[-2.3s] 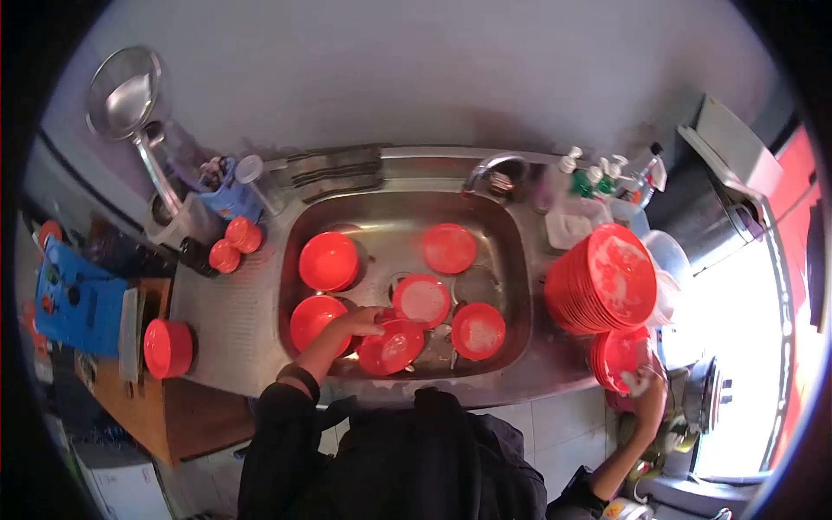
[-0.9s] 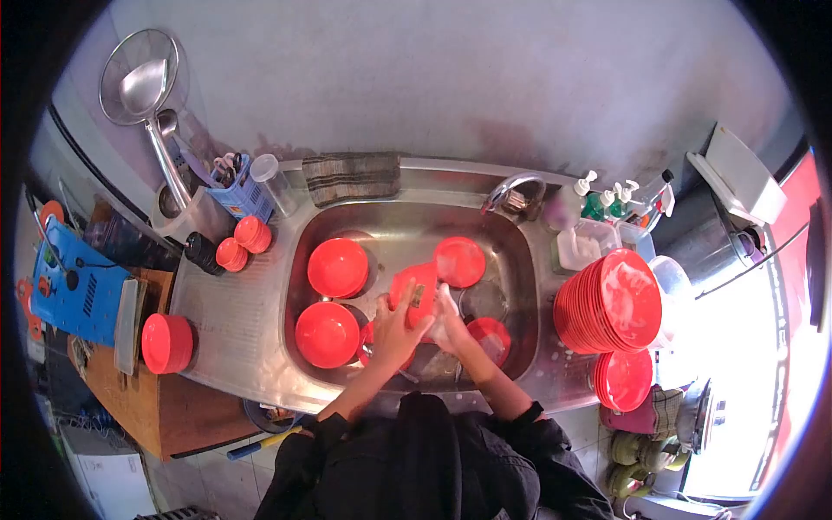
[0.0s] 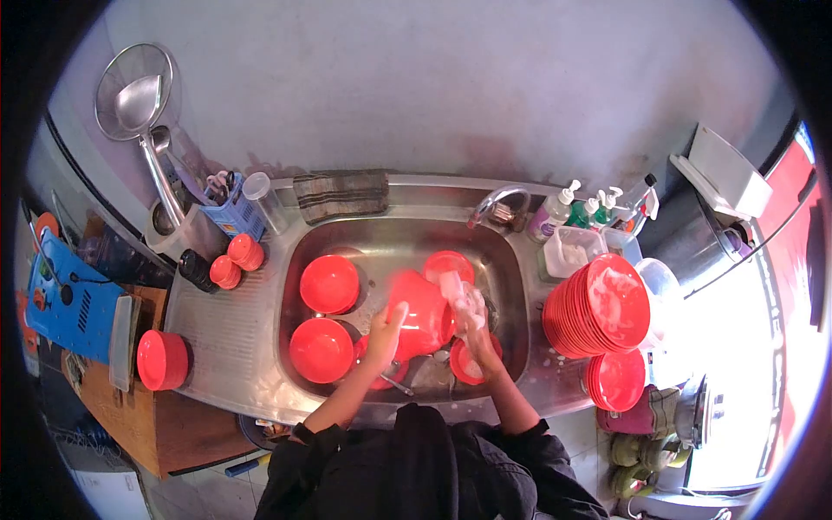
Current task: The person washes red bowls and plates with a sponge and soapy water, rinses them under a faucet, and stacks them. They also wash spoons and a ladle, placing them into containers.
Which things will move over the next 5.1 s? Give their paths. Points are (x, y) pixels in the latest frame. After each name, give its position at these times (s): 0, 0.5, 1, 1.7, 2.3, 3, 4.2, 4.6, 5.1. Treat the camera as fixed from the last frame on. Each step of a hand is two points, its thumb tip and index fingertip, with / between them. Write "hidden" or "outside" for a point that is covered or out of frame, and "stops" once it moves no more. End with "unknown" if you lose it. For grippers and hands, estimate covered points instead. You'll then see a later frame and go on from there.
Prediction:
pink soapy sponge: (454, 291) (458, 296) (484, 311) (494, 353) (692, 407) (623, 383) (398, 326) (401, 346) (451, 350)
red bowl: (419, 315) (422, 323) (421, 327) (453, 334) (666, 393) (628, 372) (621, 377) stops
red bowl: (321, 350) (321, 350) (321, 350) (321, 350) (323, 351) (330, 358) (388, 334) (388, 307) (417, 322)
left hand: (401, 303)/(410, 307) (402, 309)/(414, 314) (376, 305)/(399, 303) (396, 331)/(405, 326) (315, 331)/(316, 310) (312, 341)/(305, 337) (363, 340)/(365, 340) (395, 325)/(374, 294) (369, 307)/(386, 299)
right hand: (459, 301)/(459, 288) (461, 306)/(462, 293) (506, 305)/(485, 296) (482, 351)/(483, 325) (671, 422)/(686, 388) (618, 398)/(631, 371) (407, 345)/(395, 336) (388, 344)/(383, 345) (449, 325)/(436, 316)

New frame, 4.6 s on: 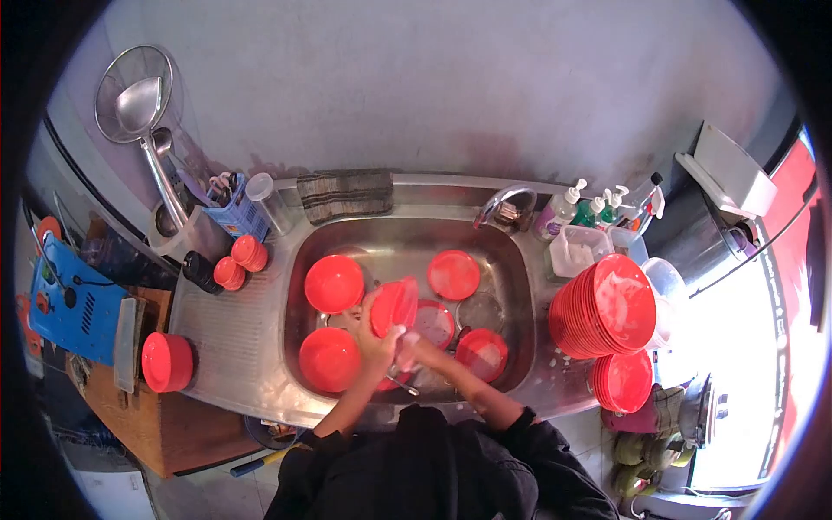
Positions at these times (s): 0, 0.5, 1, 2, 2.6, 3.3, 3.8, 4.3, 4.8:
pink soapy sponge: (407, 347) (457, 351) (464, 320) (458, 309) (481, 343) (665, 419) (625, 388) (578, 358) (395, 315)
red bowl: (394, 309) (423, 324) (419, 305) (447, 342) (441, 322) (638, 391) (630, 373) stops
red bowl: (334, 283) (334, 283) (334, 283) (334, 283) (334, 283) (334, 283) (333, 284) (343, 287) (409, 311)
left hand: (401, 327)/(379, 296) (374, 309)/(391, 300) (373, 305)/(391, 292) (437, 325)/(441, 324) (410, 314)/(418, 312) (315, 300)/(322, 305) (318, 299)/(313, 306) (323, 293)/(323, 297) (389, 320)/(380, 299)
right hand: (393, 345)/(388, 347) (455, 327)/(441, 317) (465, 316)/(464, 298) (456, 318)/(464, 296) (475, 323)/(470, 299) (640, 426)/(662, 401) (621, 396)/(630, 376) (556, 366)/(574, 337) (389, 328)/(396, 309)

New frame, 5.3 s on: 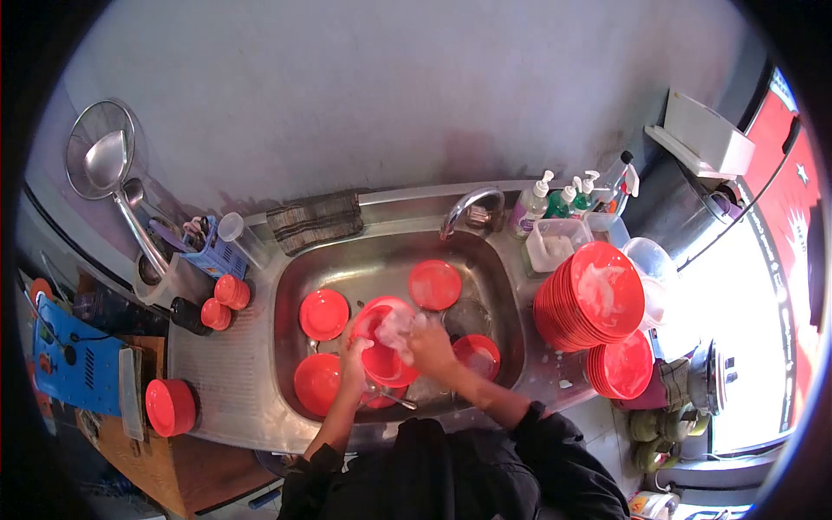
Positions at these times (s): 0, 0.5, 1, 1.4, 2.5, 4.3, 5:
pink soapy sponge: (397, 329) (417, 323) (463, 308) (417, 341) (516, 375) (657, 302) (566, 225)
red bowl: (387, 342) (397, 334) (399, 329) (414, 368) (461, 343) (628, 363) (628, 363)
red bowl: (321, 383) (321, 383) (321, 383) (321, 383) (321, 383) (326, 387) (330, 364)
left hand: (369, 341)/(369, 321) (408, 356)/(387, 325) (353, 325)/(374, 315) (386, 330)/(402, 336) (423, 354)/(427, 346) (331, 380)/(322, 374) (324, 354)/(313, 341)
right hand: (402, 353)/(391, 338) (408, 319)/(410, 304) (451, 311)/(449, 289) (411, 356)/(406, 330) (493, 381)/(518, 326) (689, 293)/(652, 278) (550, 217)/(555, 219)

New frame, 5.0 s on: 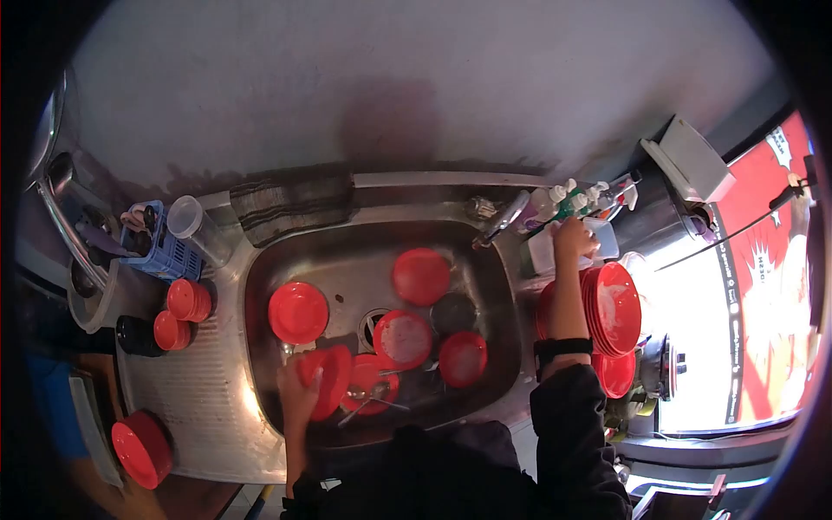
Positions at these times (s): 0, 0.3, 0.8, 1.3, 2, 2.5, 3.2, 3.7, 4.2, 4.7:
pink soapy sponge: (581, 238) (565, 246) (577, 230) (388, 361) (403, 378) (483, 363) (663, 425) (658, 413) (617, 357) (555, 236)
red bowl: (322, 381) (316, 351) (326, 354) (415, 363) (464, 371) (489, 352) (633, 388) (615, 364) (624, 367) (624, 367)
left hand: (318, 373)/(300, 357) (283, 355)/(283, 344) (288, 367)/(302, 352) (372, 366)/(373, 345) (436, 373)/(412, 346) (445, 362)/(440, 338) (616, 395)/(616, 382) (609, 370)/(597, 345) (588, 382)/(586, 367) (412, 359)/(411, 354)
right hand: (566, 227)/(570, 228) (570, 231)/(575, 230) (586, 219)/(593, 213) (395, 382)/(392, 350) (439, 396)/(432, 373) (523, 398)/(520, 377) (677, 444)/(679, 427) (672, 434)/(674, 413) (651, 390)/(636, 384) (569, 243)/(568, 236)

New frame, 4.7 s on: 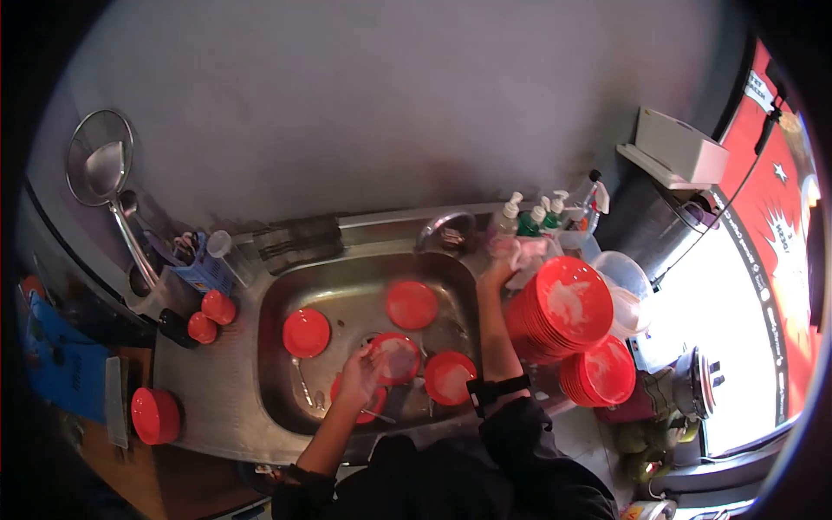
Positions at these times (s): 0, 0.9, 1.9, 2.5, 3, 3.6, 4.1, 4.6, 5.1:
pink soapy sponge: (519, 250) (528, 264) stops
left hand: (367, 349)/(370, 347) (348, 338)/(352, 338) (418, 262)/(436, 265) (424, 265)/(420, 262) (418, 265)/(429, 267) (396, 261)/(405, 256) (425, 256)/(422, 253) (435, 263)/(439, 277) (418, 261)/(432, 264)
right hand: (512, 245)/(518, 243) (447, 239)/(443, 241) (421, 277)/(420, 269) (430, 262)/(413, 260) (415, 259)/(419, 261) (406, 268)/(404, 257) (421, 257)/(404, 255) (435, 265)/(421, 275) (417, 263)/(423, 259)

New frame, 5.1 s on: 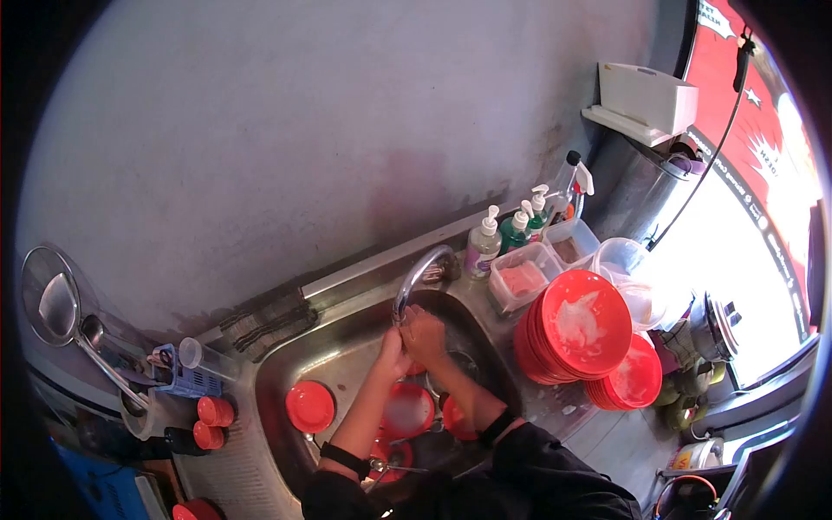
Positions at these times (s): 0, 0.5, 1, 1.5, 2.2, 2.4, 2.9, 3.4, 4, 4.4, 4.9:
wide red bowl: (586, 322) (586, 322) (586, 321) (588, 323) (406, 351) (403, 337) (403, 345) (414, 327) (421, 337) (400, 347) (387, 347)
left hand: (400, 316)/(417, 315) (399, 415)/(384, 391) (389, 455)/(376, 435) (385, 460)/(369, 437) (387, 446)/(373, 423) (399, 426)/(386, 401) (422, 331)/(420, 312) (380, 335)/(385, 333) (374, 320)/(386, 315) (361, 341)/(376, 336) (412, 369)/(404, 356)
right hand: (400, 321)/(405, 312) (445, 389)/(435, 370) (564, 373)/(570, 359) (584, 372)/(588, 362) (425, 390)/(418, 384) (415, 338)/(410, 335) (432, 334)/(420, 330) (440, 323)/(423, 316) (455, 325)/(440, 319) (428, 313)/(419, 310) (417, 316)/(394, 331)

